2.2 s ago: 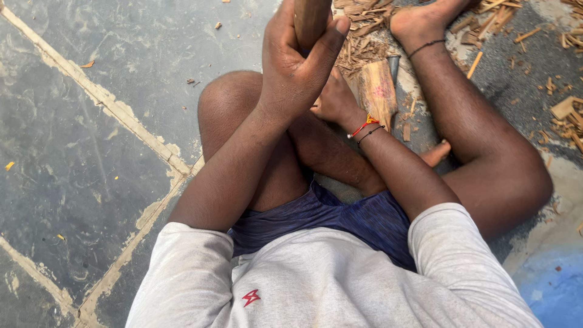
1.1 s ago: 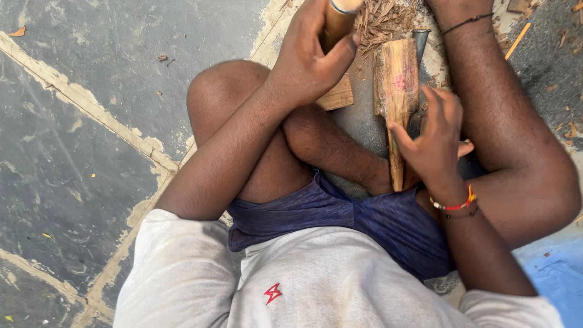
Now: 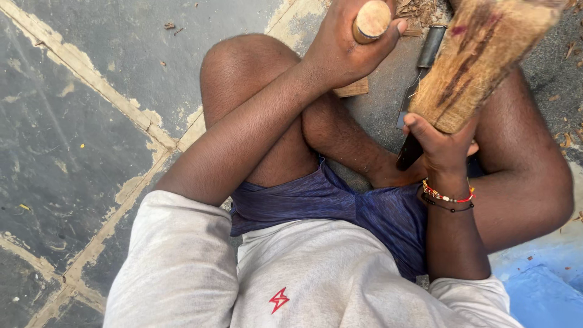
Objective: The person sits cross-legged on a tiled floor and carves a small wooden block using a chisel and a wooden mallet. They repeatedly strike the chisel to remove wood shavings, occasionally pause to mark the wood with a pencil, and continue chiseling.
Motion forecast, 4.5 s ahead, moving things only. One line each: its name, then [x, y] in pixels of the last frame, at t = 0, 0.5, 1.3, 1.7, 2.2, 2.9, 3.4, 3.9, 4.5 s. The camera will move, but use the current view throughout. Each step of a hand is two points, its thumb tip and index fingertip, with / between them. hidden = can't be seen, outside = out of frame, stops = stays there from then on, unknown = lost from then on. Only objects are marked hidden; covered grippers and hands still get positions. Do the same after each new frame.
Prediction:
wooden-handled chisel: [370, 25] [367, 26] [378, 38] [350, 17] [362, 20] [343, 11] [367, 25] [376, 37] [340, 9]
wooden mallet with dark handle: [465, 77] [512, 77] [538, 72] [527, 56] [460, 71] [448, 74] [460, 79] [491, 83] [530, 89]
left hand: [407, 24]/[386, 26] [402, 24]/[388, 22] [408, 38]/[390, 39] [389, 9]/[366, 24] [398, 20]/[381, 25] [376, 7]/[370, 7] [399, 28]/[389, 26] [408, 37]/[393, 40] [375, 6]/[370, 11]
right hand: [410, 114]/[444, 85] [441, 107]/[493, 69] [490, 60]/outside [462, 74]/[547, 54] [407, 105]/[440, 85] [400, 110]/[436, 83] [407, 105]/[445, 81] unknown

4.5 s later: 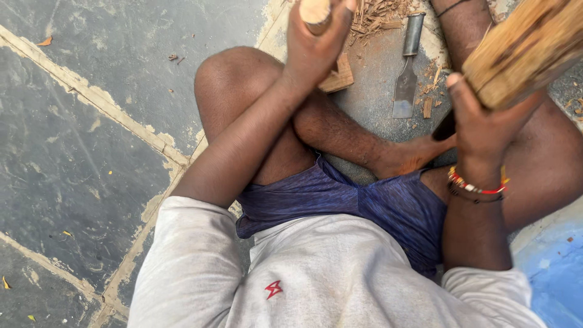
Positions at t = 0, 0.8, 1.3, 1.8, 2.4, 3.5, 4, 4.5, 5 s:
wooden-handled chisel: [315, 16] [333, 28] [348, 33] [365, 40] [337, 31] [366, 40] [366, 49] [344, 33] [347, 32]
wooden mallet with dark handle: [519, 59] [454, 69] [503, 67] [493, 69] [484, 71] [513, 109] [443, 51] [466, 85] [441, 80]
left hand: [346, 8]/[343, 13] [367, 24]/[360, 22] [380, 31]/[370, 32] [398, 35]/[380, 38] [372, 26]/[355, 38] [398, 39]/[382, 41] [394, 45]/[383, 45] [379, 28]/[363, 41] [387, 24]/[375, 36]
right hand: [453, 85]/[532, 62] [409, 98]/[462, 68] [449, 89]/[528, 52] unknown

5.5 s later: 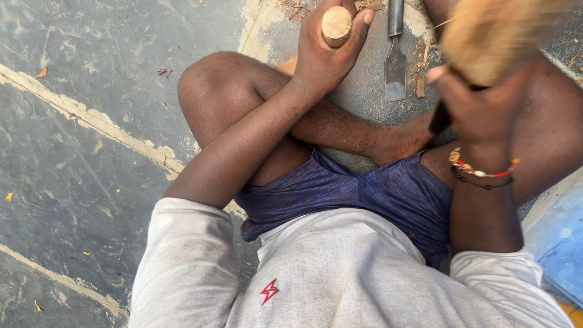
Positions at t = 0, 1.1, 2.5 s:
wooden-handled chisel: [336, 27] [332, 30] [315, 2]
wooden mallet with dark handle: [492, 46] [481, 48] [414, 68]
left hand: [370, 18]/[354, 29] [369, 19]/[349, 31] outside
right hand: [433, 75]/[495, 30] [434, 85]/[480, 48] [387, 117]/[394, 105]

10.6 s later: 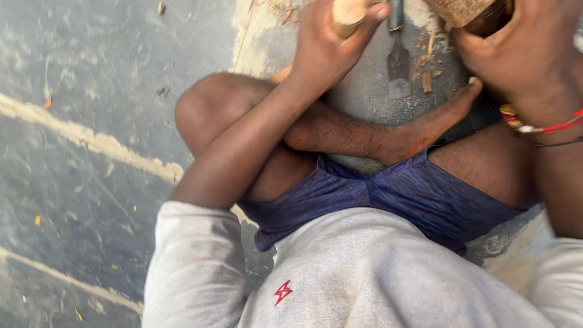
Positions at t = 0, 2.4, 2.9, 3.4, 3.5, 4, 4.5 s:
wooden-handled chisel: [347, 16] [307, 23] [287, 32] [301, 39] [288, 30] [286, 29] hidden
wooden mallet with dark handle: [474, 13] [441, 51] [400, 52] [437, 45] [487, 44] [420, 32] [352, 20]
left hand: [380, 14]/[365, 10] [347, 8]/[336, 20] [316, 19]/[310, 33] [322, 32]/[309, 27] [313, 23]/[306, 25] [311, 20]/[301, 16] [307, 15]/[294, 10]
right hand: [456, 32]/outside [407, 85]/[426, 67] [380, 100]/[389, 86] [396, 88]/[424, 62] [426, 64]/[461, 32] unknown

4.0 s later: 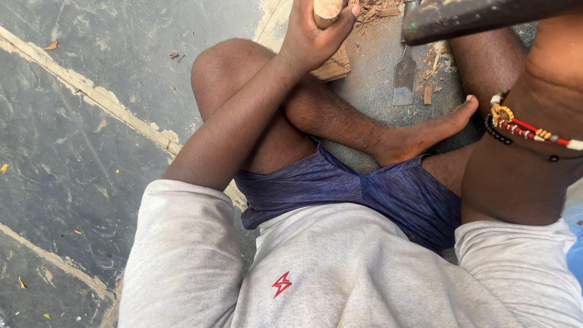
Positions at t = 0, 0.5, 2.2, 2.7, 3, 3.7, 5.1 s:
wooden-handled chisel: [326, 13] hidden outside [317, 0] [333, 8] outside [325, 33]
wooden mallet with dark handle: [464, 38] [405, 12] [494, 20] [520, 30] [459, 3] [506, 25] [522, 47]
left hand: [353, 9]/[343, 3] [349, 3]/outside outside outside outside outside outside/[324, 2]

